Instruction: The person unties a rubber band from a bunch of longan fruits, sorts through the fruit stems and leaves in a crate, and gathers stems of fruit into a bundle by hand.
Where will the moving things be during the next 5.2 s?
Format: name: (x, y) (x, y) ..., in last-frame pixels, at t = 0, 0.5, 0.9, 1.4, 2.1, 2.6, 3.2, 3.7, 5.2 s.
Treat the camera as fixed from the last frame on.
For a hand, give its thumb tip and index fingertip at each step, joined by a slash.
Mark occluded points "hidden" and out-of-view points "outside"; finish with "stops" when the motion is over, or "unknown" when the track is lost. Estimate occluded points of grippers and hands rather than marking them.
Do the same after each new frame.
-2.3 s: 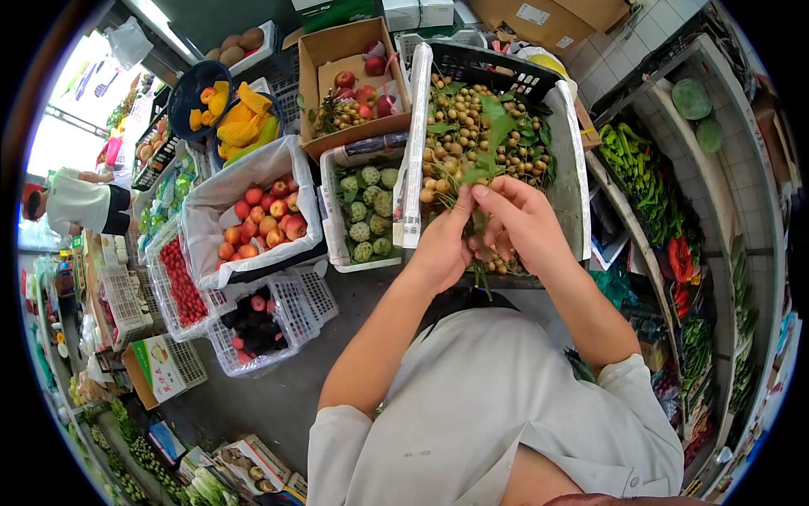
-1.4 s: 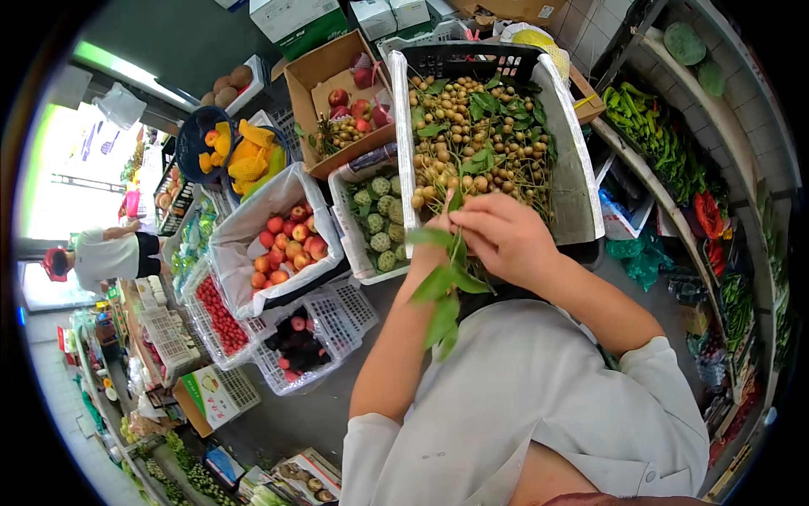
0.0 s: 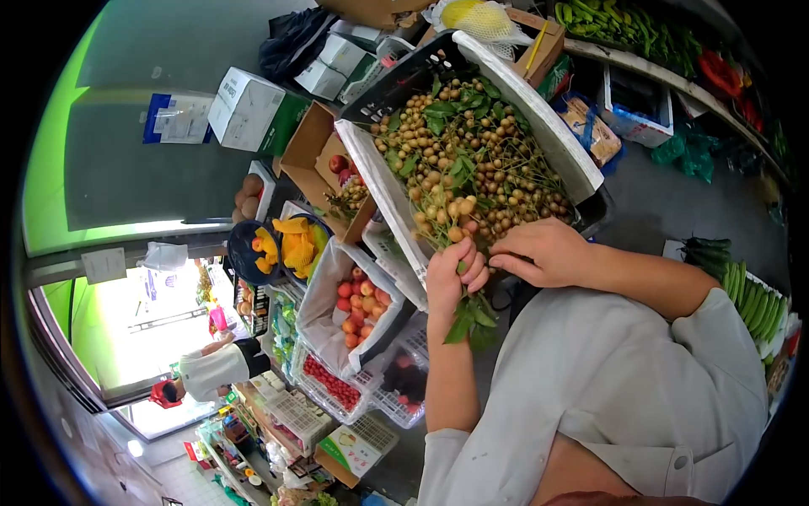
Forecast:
bundle of longan stems with leaves: (450, 228) (446, 228) (451, 223) (444, 229) (431, 231) (422, 235) stops
longan sprig: hidden hidden hidden hidden (517, 171) (512, 171) (515, 154) (452, 145) (415, 96)
left hand: (460, 242)/(475, 227) (456, 241)/(477, 221) (474, 239)/(499, 238) (467, 233)/(492, 232) (460, 243)/(464, 257) (450, 241)/(453, 252) stops
right hand: (501, 266)/(502, 254) (474, 289)/(482, 271) (483, 278)/(491, 260) (498, 238)/(510, 243) (525, 166)/(532, 141) (493, 154)/(518, 149) (546, 154)/(543, 133) (472, 117)/(495, 108) (443, 49)/(468, 45)

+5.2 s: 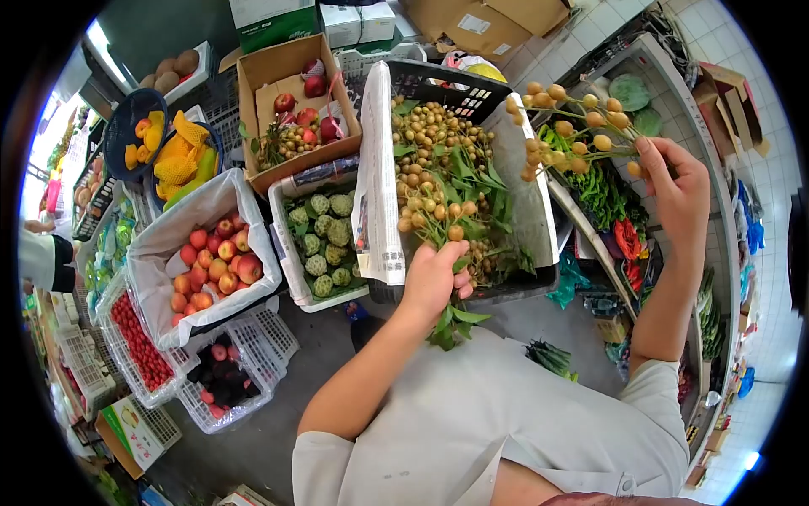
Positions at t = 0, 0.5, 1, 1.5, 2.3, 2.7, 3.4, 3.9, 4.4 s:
bundle of longan stems with leaves: (437, 215) (437, 218) (436, 221) (443, 224) (446, 231) (457, 233) (450, 229) (447, 223) (440, 222)
longan sprig: (571, 126) (526, 186) (519, 172) (472, 144) (467, 219) (485, 190) (496, 167) hidden hidden
left hand: (465, 240)/(461, 253) (465, 239)/(459, 254) (466, 242)/(463, 251) (474, 248)/(466, 251) (495, 248)/(493, 246) (503, 257)/(494, 257) (497, 247)/(487, 255) (486, 233)/(484, 255) (469, 230)/(472, 239)
right hand: (644, 142)/(638, 146) (568, 150)/(568, 152) (572, 126)/(569, 129) (514, 145)/(524, 143) (506, 220)/(508, 224) (546, 189)/(536, 192) (566, 175)/(560, 163) (528, 288)/(508, 280) (511, 288)/(513, 269)

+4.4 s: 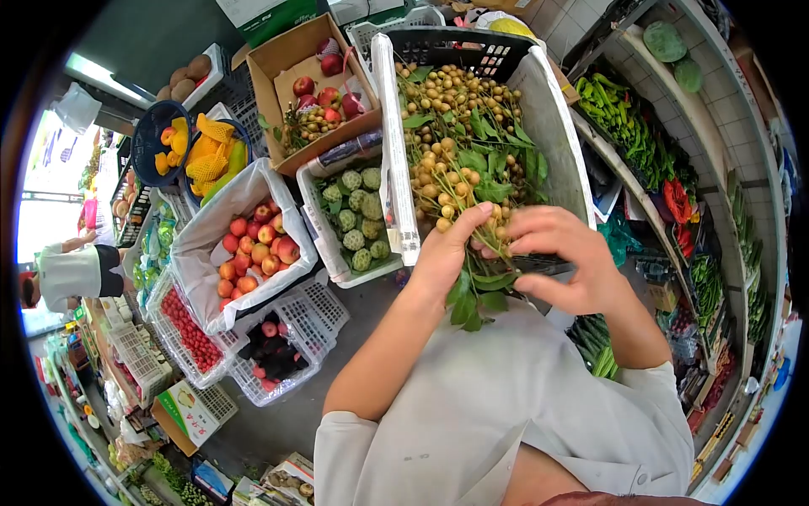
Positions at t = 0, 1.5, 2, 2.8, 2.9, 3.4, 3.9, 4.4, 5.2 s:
bundle of longan stems with leaves: (453, 197) (459, 195) (470, 194) (487, 186) (478, 187) (481, 187) (474, 198) (469, 191) (466, 182)
longan sprig: hidden hidden hidden hidden hidden hidden hidden (481, 109) (490, 79)
left hand: (484, 206)/(490, 214) (469, 188)/(501, 209) (460, 183)/(492, 191) (490, 209)/(497, 222) (487, 212)/(491, 226) (504, 210)/(501, 231) (482, 233)/(477, 246) (489, 231)/(488, 239) (489, 223)/(484, 233)
right hand: (524, 273)/(524, 253) (495, 238)/(494, 260) (494, 254)/(497, 261) (491, 282)/(501, 262) (482, 285)/(494, 264) (498, 297)/(507, 287) (532, 159)/(533, 154) (501, 139)/(498, 134) (533, 92)/(527, 96)

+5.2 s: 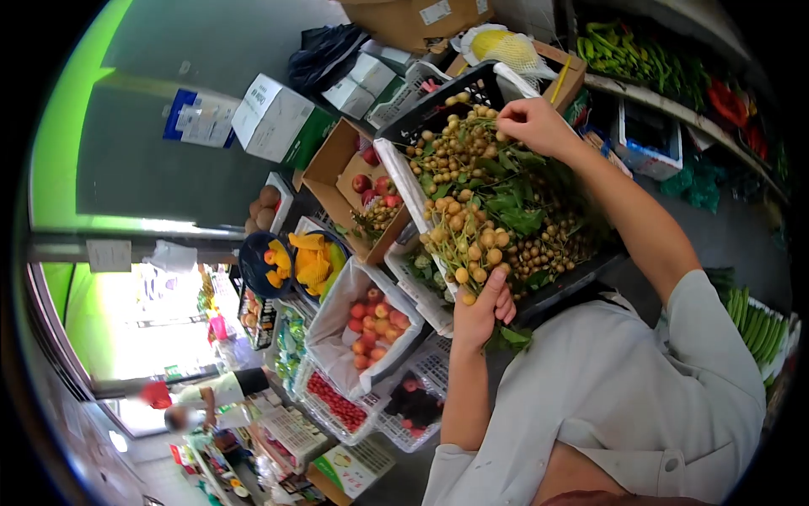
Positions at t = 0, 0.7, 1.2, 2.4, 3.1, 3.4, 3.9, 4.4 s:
longan sprig: (463, 137) (488, 191) (457, 224) hidden hidden hidden hidden hidden
longan sprig: hidden hidden hidden hidden hidden hidden (501, 130) (467, 102)
left hand: (498, 268)/(503, 274) (503, 256)/(515, 274) (468, 253)/(511, 276) (488, 255)/(514, 255) (479, 255)/(519, 277) (484, 253)/(497, 271) (481, 259)/(493, 280) (488, 258)/(501, 280)
right hand: (500, 124)/(502, 127) (539, 201)/(535, 188) (513, 301)/(488, 279) (515, 317)/(500, 305) (533, 299)/(525, 285) (542, 207)/(539, 194) (523, 145)/(525, 148) (492, 116)/(492, 125)

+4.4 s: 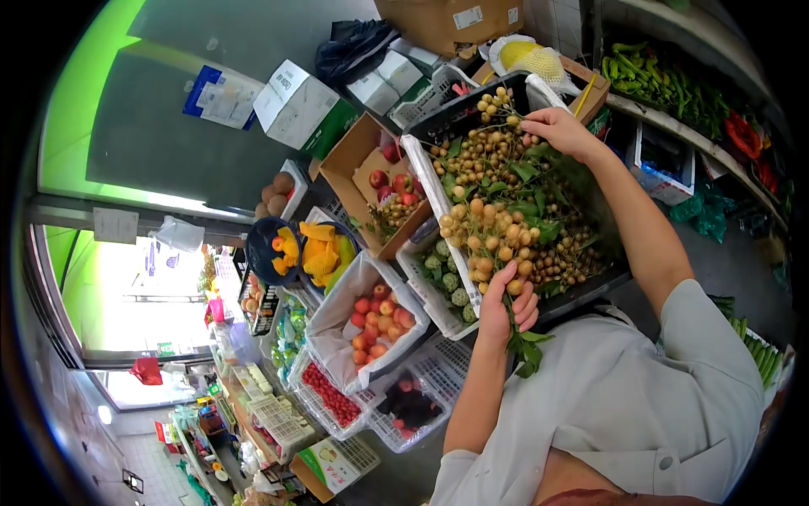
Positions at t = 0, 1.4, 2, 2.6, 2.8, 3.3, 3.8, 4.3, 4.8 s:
longan sprig: (499, 109) (530, 180) (538, 190) (521, 234) hidden hidden hidden hidden hidden
left hand: (510, 261)/(520, 284) (508, 267)/(516, 287) (509, 263)/(518, 285) (508, 257)/(521, 290) (499, 255)/(530, 293) (493, 255)/(526, 250) (500, 252)/(526, 265) (480, 256)/(522, 269) (487, 255)/(525, 262)
right hand: (522, 125)/(520, 133) (560, 186)/(559, 182) (565, 191)/(567, 187) (538, 263)/(542, 257) (524, 287)/(522, 270) (513, 319)/(520, 294) (548, 170)/(557, 173) (547, 151)/(553, 149) (544, 150)/(554, 146)

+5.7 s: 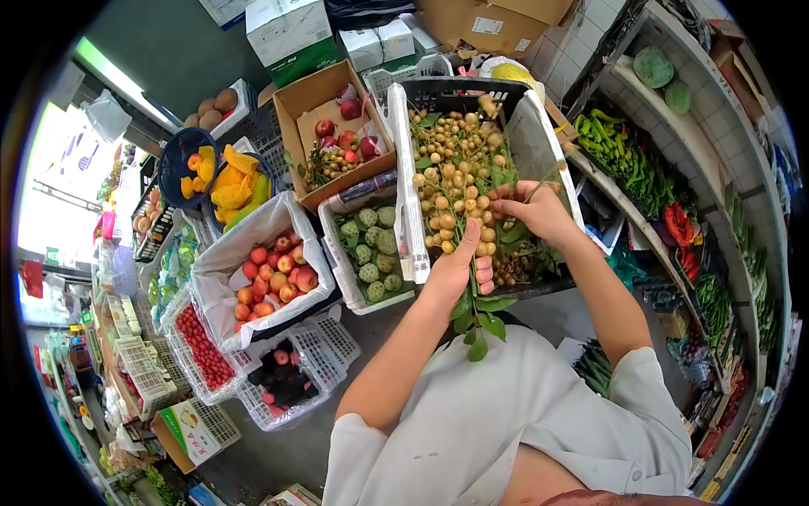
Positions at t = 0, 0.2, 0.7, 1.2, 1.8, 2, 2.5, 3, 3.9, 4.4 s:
long leafy longan branch: (508, 171) (522, 170) (587, 130) (637, 132) (560, 175) (545, 188) (573, 152) (482, 204) (488, 190) hidden
left hand: (470, 216)/(485, 245) (471, 216)/(485, 246) (472, 217)/(485, 243) (473, 214)/(480, 252) (480, 226)/(491, 234) (482, 227)/(496, 233) (491, 228)/(493, 245) (480, 227)/(491, 248) (464, 219)/(489, 246) (480, 222)/(490, 240)
right hand: (500, 202)/(497, 192) (505, 176)/(497, 172) (580, 145)/(566, 125) (648, 183)/(622, 106) (551, 221)/(529, 177) (538, 234)/(517, 191) (578, 214)/(557, 179) (511, 242)/(516, 255) (510, 226)/(521, 228) (485, 274)/(486, 249)

